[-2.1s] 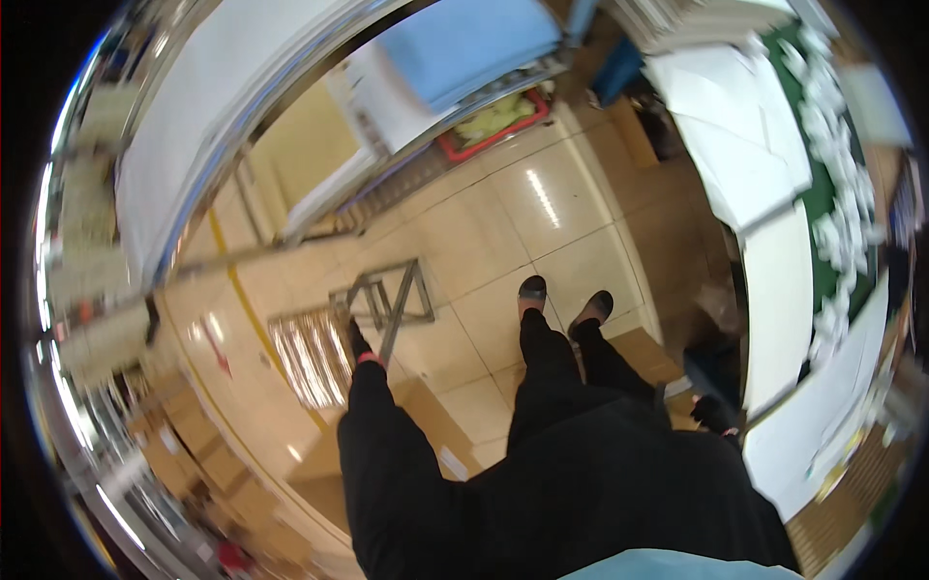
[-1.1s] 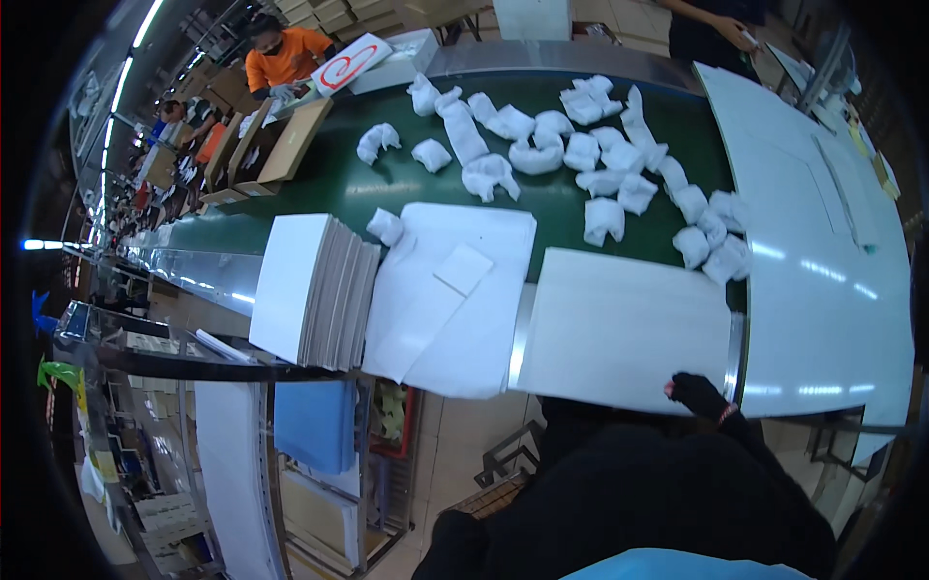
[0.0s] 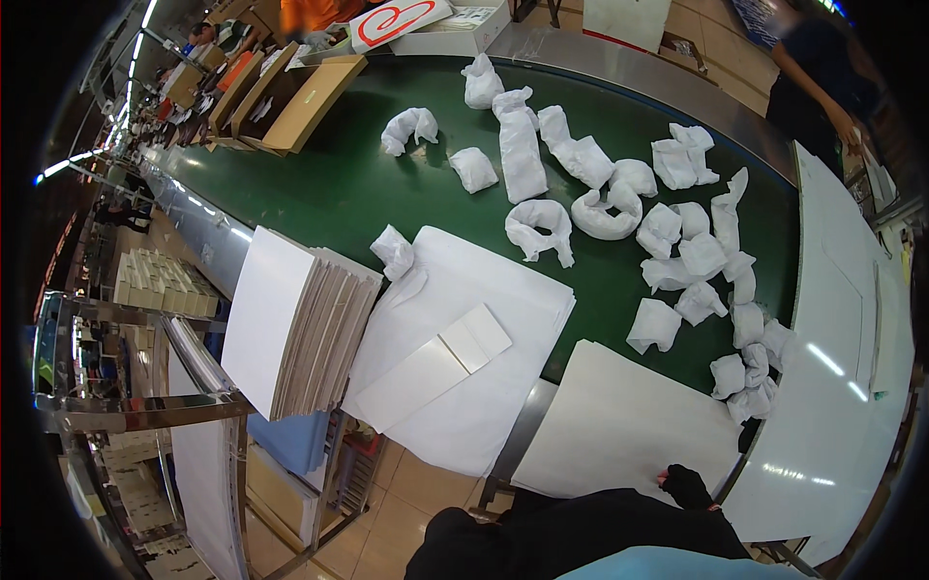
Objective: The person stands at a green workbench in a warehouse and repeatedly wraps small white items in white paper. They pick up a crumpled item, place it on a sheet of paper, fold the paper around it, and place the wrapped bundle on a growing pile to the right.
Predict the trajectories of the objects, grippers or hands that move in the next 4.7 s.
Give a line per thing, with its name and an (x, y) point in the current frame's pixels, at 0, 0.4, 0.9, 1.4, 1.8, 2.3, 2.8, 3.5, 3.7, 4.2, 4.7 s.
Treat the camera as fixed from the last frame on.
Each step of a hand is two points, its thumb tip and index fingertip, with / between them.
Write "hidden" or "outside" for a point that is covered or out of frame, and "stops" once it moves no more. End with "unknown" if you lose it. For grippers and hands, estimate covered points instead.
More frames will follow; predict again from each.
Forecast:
banded bundle of white card strips: (433, 368) (433, 368) (433, 368) (433, 368) (445, 341) (331, 304) (263, 339) stops
cream stuffing paper: (627, 428) (627, 428) (627, 428) (627, 428) (627, 428) (627, 428) (620, 452) (531, 433) (512, 480) (458, 353) (397, 311)
white tissue wrapping sheet: (464, 355) (464, 355) (464, 355) (464, 355) (464, 355) (464, 355) (464, 355) (464, 355) (464, 355) (464, 355) (435, 366)
left hand: (495, 509)/(488, 500) (501, 503)/(494, 494) (480, 460)/(475, 447) (457, 463)/(456, 457) (428, 381)/(402, 343) (307, 343)/(287, 315) (536, 484)/(531, 431) (453, 452)/(446, 421) (507, 489)/(517, 452) (453, 402)/(449, 369) (374, 350)/(368, 317)
right hand: (658, 481)/(662, 480) (664, 486)/(666, 489) (638, 492)/(642, 495) (605, 498)/(605, 499) (611, 518)/(613, 516) (617, 491)/(639, 472) (613, 471)/(614, 457) (610, 455)/(602, 449) (533, 492)/(529, 471) (481, 474)/(488, 452) (503, 420)/(500, 412)

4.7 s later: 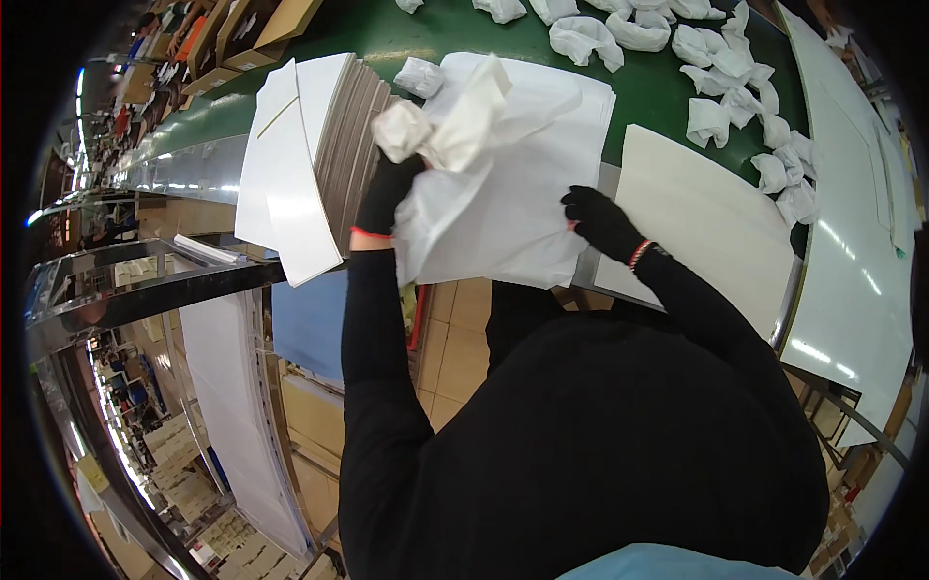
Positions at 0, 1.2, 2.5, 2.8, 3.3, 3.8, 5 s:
cream stuffing paper: (443, 123) (517, 160) (544, 202) (540, 204) (552, 201) hidden hidden
white tissue wrapping sheet: (491, 181) (547, 194) (525, 231) (506, 229) (523, 225) (529, 228) (571, 191)
left hand: (425, 162)/(411, 135) (501, 207)/(492, 164) (539, 255)/(546, 235) (555, 288)/(554, 252) (545, 242)/(531, 207) (520, 230)/(512, 215) (561, 218)/(542, 220)
right hand: (577, 226)/(572, 216) (630, 216)/(635, 196) (631, 243)/(615, 246) (612, 264)/(609, 250) (563, 272)/(550, 229) (557, 238)/(538, 203) (565, 204)/(567, 193)

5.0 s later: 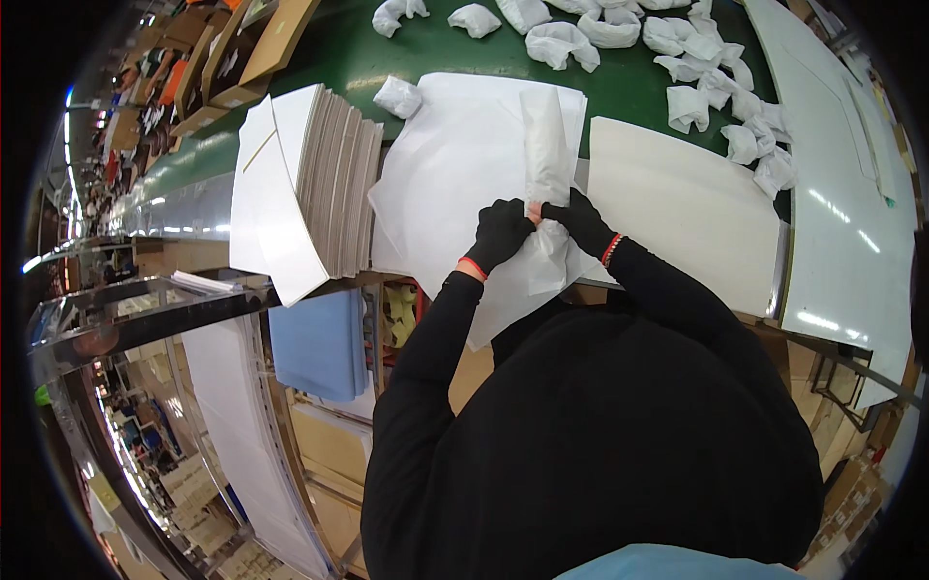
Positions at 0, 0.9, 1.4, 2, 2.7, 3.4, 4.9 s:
white tissue wrapping sheet: (544, 188) (558, 232) (584, 260) (569, 238) (616, 262) (754, 313) hidden
cream stuffing paper: hidden hidden hidden (693, 221) (693, 221) (693, 221) (600, 180)
left hand: (540, 217)/(522, 222) (561, 219)/(533, 169) (598, 272)/(574, 218) (542, 226)/(518, 197) (567, 210)/(595, 217) (724, 257)/(718, 228) (500, 165)/(487, 150)
right hand: (541, 203)/(544, 193) (597, 276)/(581, 230) (590, 301)/(574, 250) (633, 241)/(626, 202) (666, 217)/(613, 225) (740, 317)/(745, 297) (714, 206)/(720, 194)

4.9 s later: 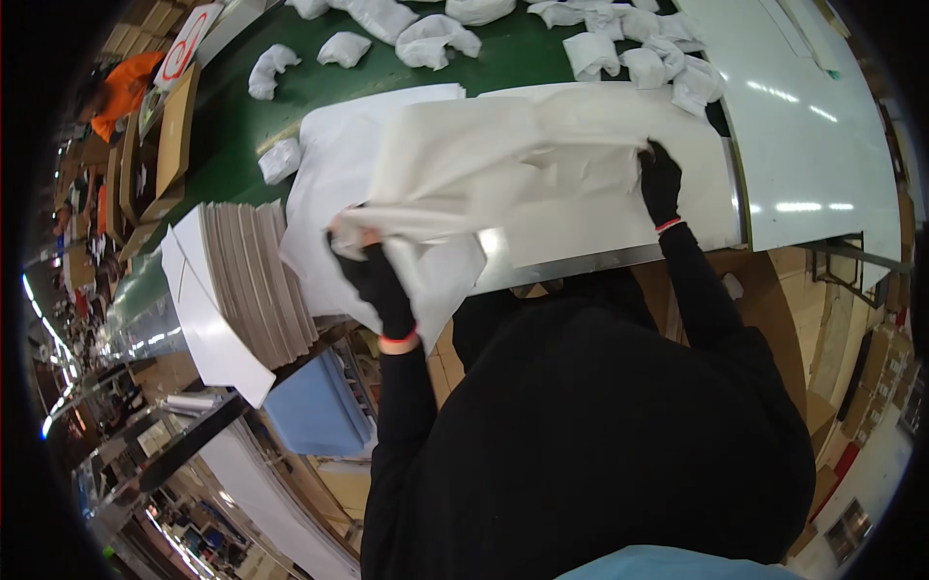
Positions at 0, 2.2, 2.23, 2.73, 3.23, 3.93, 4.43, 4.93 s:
cream stuffing paper: (501, 171) (482, 259) (480, 259) (478, 249) hidden hidden hidden hidden
white tissue wrapping sheet: (385, 239) (424, 265) (423, 268) (432, 265) (445, 261) (432, 250) (435, 243) (435, 223)
left hand: (372, 221)/(359, 208) (464, 297)/(451, 276) (468, 301)/(453, 277) (480, 302)/(455, 279) (445, 276)/(417, 249) (433, 262)/(398, 245) (432, 270)/(412, 235) (440, 243)/(414, 231)
right hand: (632, 151)/(636, 136) (476, 272)/(471, 262) (476, 277)/(470, 267) (480, 246)/(479, 234) (484, 279)/(453, 265) (469, 275)/(424, 237) (455, 250)/(434, 224) (445, 227)/(434, 191)

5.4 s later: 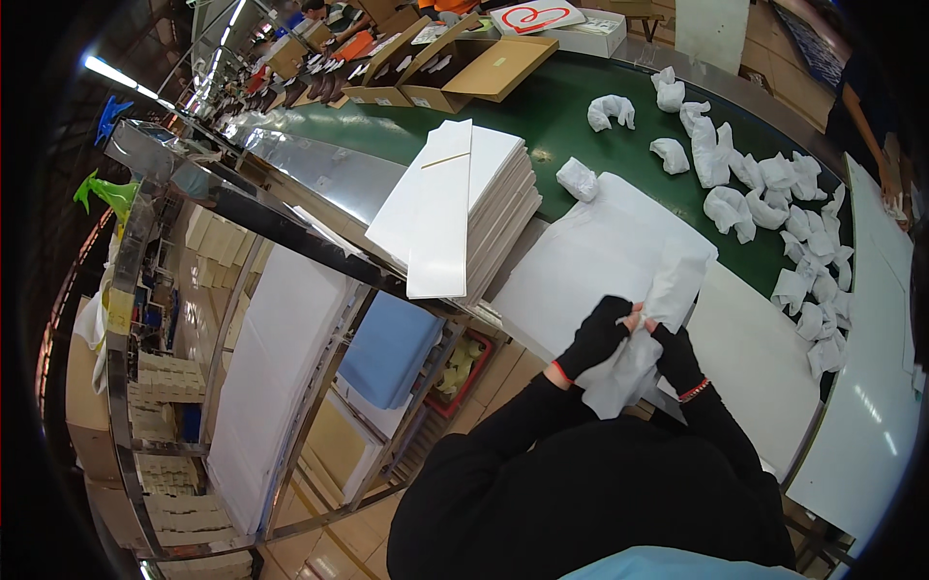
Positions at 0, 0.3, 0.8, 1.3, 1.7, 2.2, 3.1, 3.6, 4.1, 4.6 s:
white tissue wrapping sheet: (650, 326) (645, 322) (664, 365) (656, 368) (679, 398) (677, 335) (695, 370) (695, 390) (665, 364) (762, 463)
left hand: (633, 321)/(632, 299) (657, 325)/(641, 260) (662, 334)/(662, 309) (651, 356)/(635, 324) (663, 369)/(673, 361) (671, 350)/(665, 315) (674, 349)/(671, 359) (702, 347)/(715, 342) (667, 343)/(665, 340) (652, 354)/(661, 326)
right hand: (652, 322)/(644, 316) (647, 372)/(647, 341) (657, 402)/(664, 355) (663, 416)/(667, 388) (707, 443)/(704, 398) (756, 342)/(721, 313) (684, 387)/(692, 363) (746, 351)/(711, 304) (705, 407)/(703, 321) (754, 468)/(784, 452)

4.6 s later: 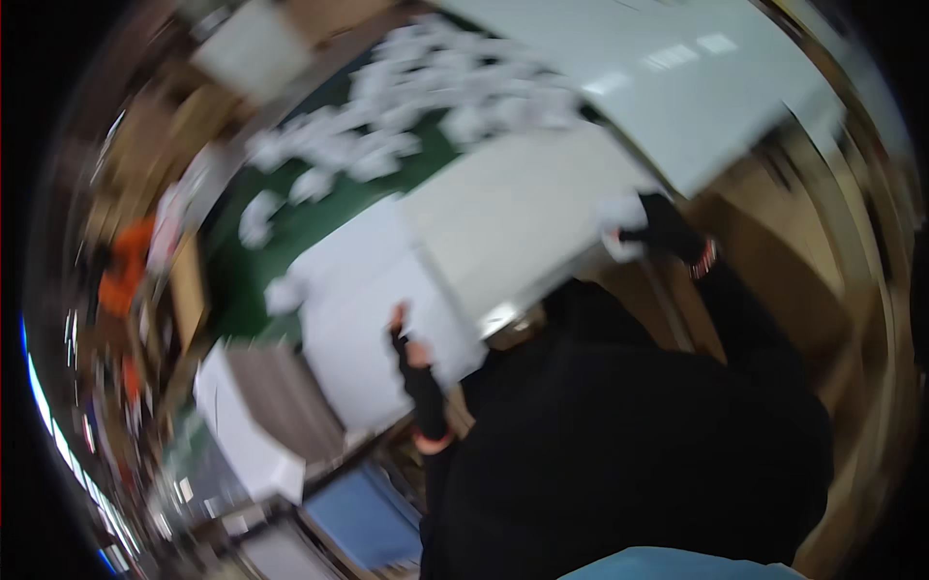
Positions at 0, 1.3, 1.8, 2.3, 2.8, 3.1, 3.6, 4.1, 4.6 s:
cream stuffing paper: (515, 217) (494, 240) (433, 294) (409, 288) (448, 283) (413, 300) (461, 284) (373, 295) (368, 335)
cream stuffing paper: hidden hidden (521, 205) (523, 201) (430, 267) (424, 300) (473, 289) (376, 291) (369, 330)
left hand: (406, 340)/(395, 311) (478, 305)/(433, 282) (399, 337)/(375, 327) (391, 330)/(350, 310) (487, 310)/(388, 267) (395, 318)/(367, 290) (438, 309)/(423, 272) (390, 316)/(328, 316) (415, 341)/(378, 327)
right hand: (618, 241)/(624, 195) (517, 207)/(519, 204) (530, 234)/(509, 190) (551, 176)/(549, 168) (435, 253)/(429, 260) (473, 341)/(417, 214) (493, 267)/(471, 237) (493, 254)/(462, 220) (550, 216)/(545, 182)

